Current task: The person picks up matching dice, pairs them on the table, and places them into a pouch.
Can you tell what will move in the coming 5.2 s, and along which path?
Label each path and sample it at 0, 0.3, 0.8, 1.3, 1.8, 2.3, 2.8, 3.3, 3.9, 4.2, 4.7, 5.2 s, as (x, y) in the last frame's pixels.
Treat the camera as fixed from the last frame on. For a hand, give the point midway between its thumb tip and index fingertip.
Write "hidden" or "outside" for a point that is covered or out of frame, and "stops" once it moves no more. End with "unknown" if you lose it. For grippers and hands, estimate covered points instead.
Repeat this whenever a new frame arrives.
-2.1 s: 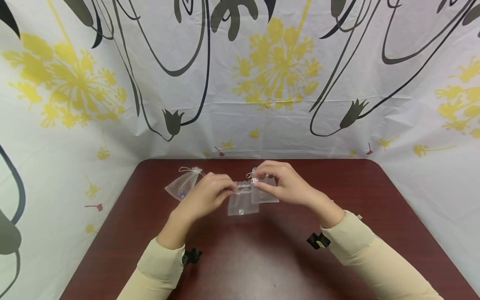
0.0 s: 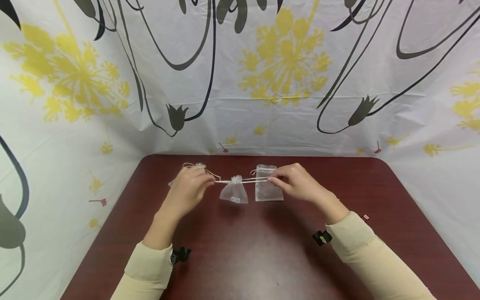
sheer white drawstring pouch: (235, 192) (229, 194) (229, 188) (229, 187) (235, 189) (226, 184) (229, 188) stops
left hand: (218, 181) (216, 181) (219, 167) (226, 171) (243, 175) (265, 187) (278, 199) (278, 206) unknown
right hand: (273, 183) (267, 181) (258, 164) (266, 168) (282, 174) (307, 177) (320, 181) (330, 183) (339, 191) (339, 198) (341, 204) (339, 200)

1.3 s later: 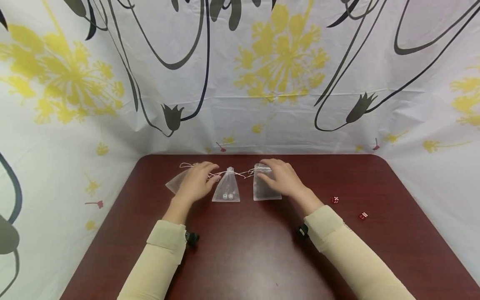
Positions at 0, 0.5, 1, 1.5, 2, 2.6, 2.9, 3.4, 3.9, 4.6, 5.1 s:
red die with white pips: (335, 199) (335, 199) hidden hidden hidden hidden (337, 198) (336, 201) (334, 196) (328, 195) (307, 204)
left hand: (223, 171) (240, 174) (263, 187) (276, 198) (276, 205) unknown
right hand: (264, 168) (279, 174) (304, 176) (317, 179) (328, 182) (337, 190) (337, 197) (339, 202) (338, 198) (331, 197) (310, 206)

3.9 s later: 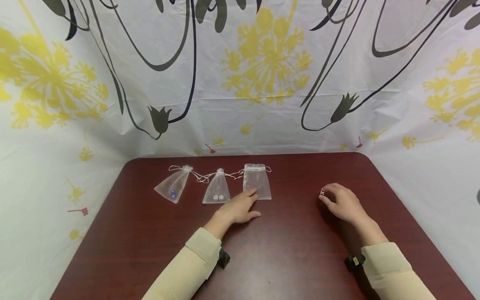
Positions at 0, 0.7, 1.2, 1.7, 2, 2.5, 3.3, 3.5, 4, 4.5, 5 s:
red die with white pips: (322, 193) (315, 192) (296, 202) (273, 211) (260, 223) (254, 236) stops
right hand: (325, 195) (318, 194) (299, 203) (275, 214) (263, 226) (257, 238) (275, 210) (289, 202) (320, 194) (349, 198) (353, 204)

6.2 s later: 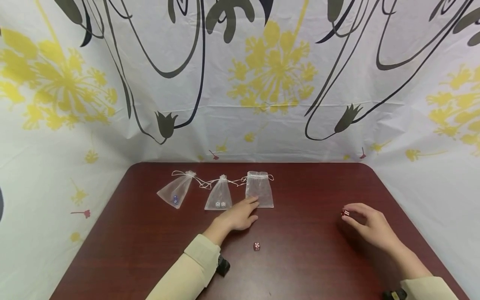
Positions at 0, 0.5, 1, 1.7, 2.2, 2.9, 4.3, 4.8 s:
red die with white pips: (345, 213) (328, 212) (300, 222) (270, 244) stops
right hand: (347, 215) (330, 214) (302, 223) (272, 246) (273, 241) (282, 210) (297, 184) (295, 178)

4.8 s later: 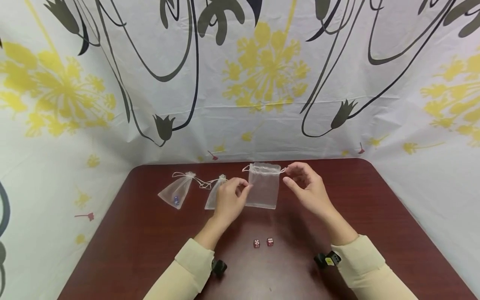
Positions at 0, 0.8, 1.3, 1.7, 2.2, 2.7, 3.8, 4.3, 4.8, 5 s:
sheer white drawstring pouch: (263, 186) (256, 193) (251, 200) (245, 201) (238, 200) (233, 195) (235, 197) (235, 200) (236, 203) (238, 205)
red die with white pips: (257, 243) (257, 243) (257, 243) (257, 243) (257, 243) (257, 243) (256, 242) (262, 211) (265, 185) (257, 186)
left hand: (254, 186) (247, 180) (246, 183) (246, 185) (239, 186) (231, 183) (233, 185) (233, 188) (235, 191) (239, 193)
right hand: (290, 175) (277, 184) (272, 185) (261, 189) (258, 191) (260, 204) (259, 246) (265, 214) (267, 190) (259, 190)

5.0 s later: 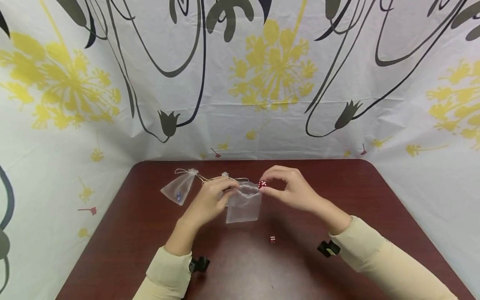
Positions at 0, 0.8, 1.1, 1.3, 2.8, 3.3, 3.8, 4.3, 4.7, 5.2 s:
red die with white pips: (263, 184) (245, 216) (243, 216) (242, 215) (241, 218) (241, 218) (242, 218) (248, 221) (246, 221) (242, 218)
red die with white pips: (272, 239) (272, 239) (272, 239) (272, 239) (271, 239) (276, 212) (277, 187) (255, 185) (253, 188) (249, 218)
right hand: (264, 188) (257, 187) (266, 186) (273, 187) (277, 242) (280, 215) (282, 189) (260, 188) (258, 190) (263, 190)

